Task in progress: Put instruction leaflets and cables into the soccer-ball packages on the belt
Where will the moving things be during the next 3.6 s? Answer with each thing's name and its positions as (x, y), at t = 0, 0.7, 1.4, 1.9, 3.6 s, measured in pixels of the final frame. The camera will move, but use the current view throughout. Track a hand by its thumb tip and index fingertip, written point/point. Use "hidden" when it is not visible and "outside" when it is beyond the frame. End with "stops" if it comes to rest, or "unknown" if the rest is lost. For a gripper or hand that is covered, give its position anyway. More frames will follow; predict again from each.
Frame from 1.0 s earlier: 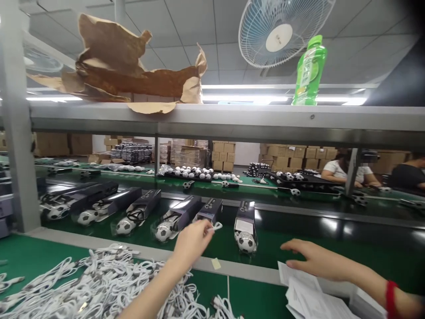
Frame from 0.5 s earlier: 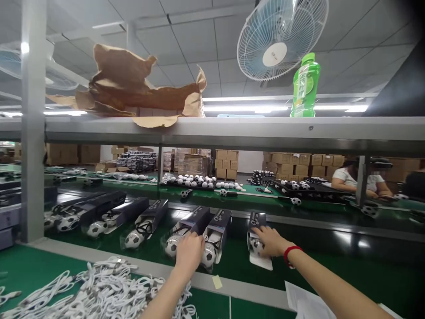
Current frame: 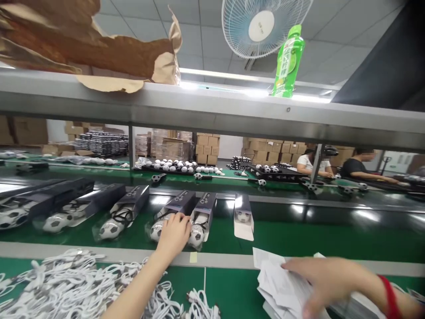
white instruction leaflet: (286, 284) (286, 287) (262, 224) (234, 216) hidden
coiled white USB cable: hidden hidden (212, 232) (203, 223) hidden
left hand: (190, 222)/(192, 219) outside (204, 238)/(214, 221) (198, 223)/(201, 224) (247, 302)/(240, 297)
right hand: (301, 306)/(278, 264) (302, 280)/(289, 268) (272, 217)/(263, 219) (227, 229)/(224, 223) (294, 233)/(290, 230)

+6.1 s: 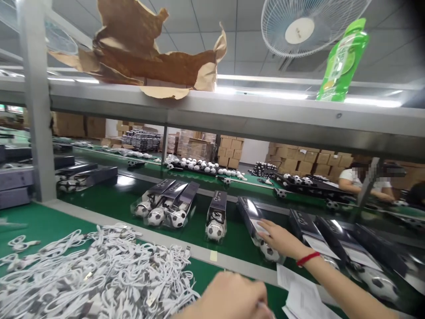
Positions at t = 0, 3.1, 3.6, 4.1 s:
white instruction leaflet: hidden hidden (308, 292) (334, 270)
coiled white USB cable: hidden (235, 226) (255, 226) hidden
left hand: outside/(262, 316) (234, 228)/(233, 227) (253, 229)/(254, 228) (267, 249)/(271, 248)
right hand: (260, 232)/(257, 225) (305, 277)/(303, 264) unknown

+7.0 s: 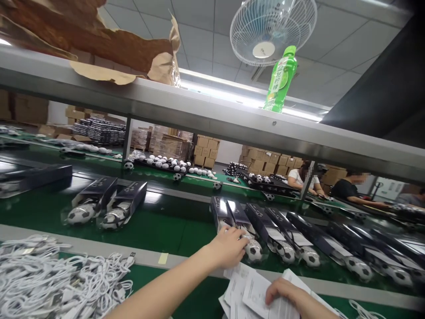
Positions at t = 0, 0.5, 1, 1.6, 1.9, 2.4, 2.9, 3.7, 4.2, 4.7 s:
white instruction leaflet: hidden (240, 273) (240, 273) (265, 258) (300, 226) (270, 228) (288, 235) (288, 235) hidden hidden
white instruction leaflet: hidden hidden hidden hidden hidden hidden (261, 318) (231, 265) (196, 220) (203, 224)

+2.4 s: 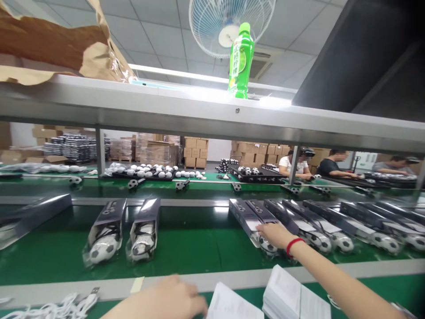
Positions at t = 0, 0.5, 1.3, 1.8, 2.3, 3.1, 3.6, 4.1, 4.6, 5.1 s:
dark box with soccer-ball product: (106, 232) (106, 232) (106, 232) (106, 232) (106, 232) (106, 232) (153, 244) (169, 238) (182, 233) (182, 233)
dark box with soccer-ball product: (144, 230) (144, 230) (144, 230) (144, 230) (144, 230) (144, 230) (144, 230) (144, 230) (218, 230) (235, 228)
dark box with soccer-ball product: (32, 218) (32, 218) (32, 218) (32, 218) (32, 218) (32, 218) (71, 225) (98, 231) (113, 232) (124, 233)
white instruction leaflet: (255, 226) (258, 242) (258, 242) hidden hidden hidden hidden hidden hidden hidden
white instruction leaflet: hidden outside (188, 297) (170, 235) (172, 241) (172, 241) hidden hidden hidden hidden
white instruction leaflet: hidden hidden hidden hidden hidden (223, 250) (181, 233) hidden hidden hidden
coiled white USB cable: hidden hidden hidden hidden (147, 310) (167, 242) hidden hidden hidden hidden
left hand: outside outside (165, 235)/(168, 237) outside (139, 310)/outside (136, 249)/(149, 227) unknown
right hand: (264, 231)/(258, 231) outside (210, 273)/(212, 279) (172, 240)/(176, 235) unknown

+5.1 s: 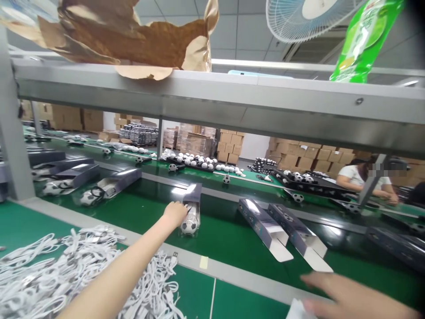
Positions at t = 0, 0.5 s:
dark box with soccer-ball product: (191, 209) (201, 215)
left hand: (180, 215)/(186, 215) (260, 311)/(262, 283)
right hand: (311, 299)/(297, 276) outside/(315, 309)

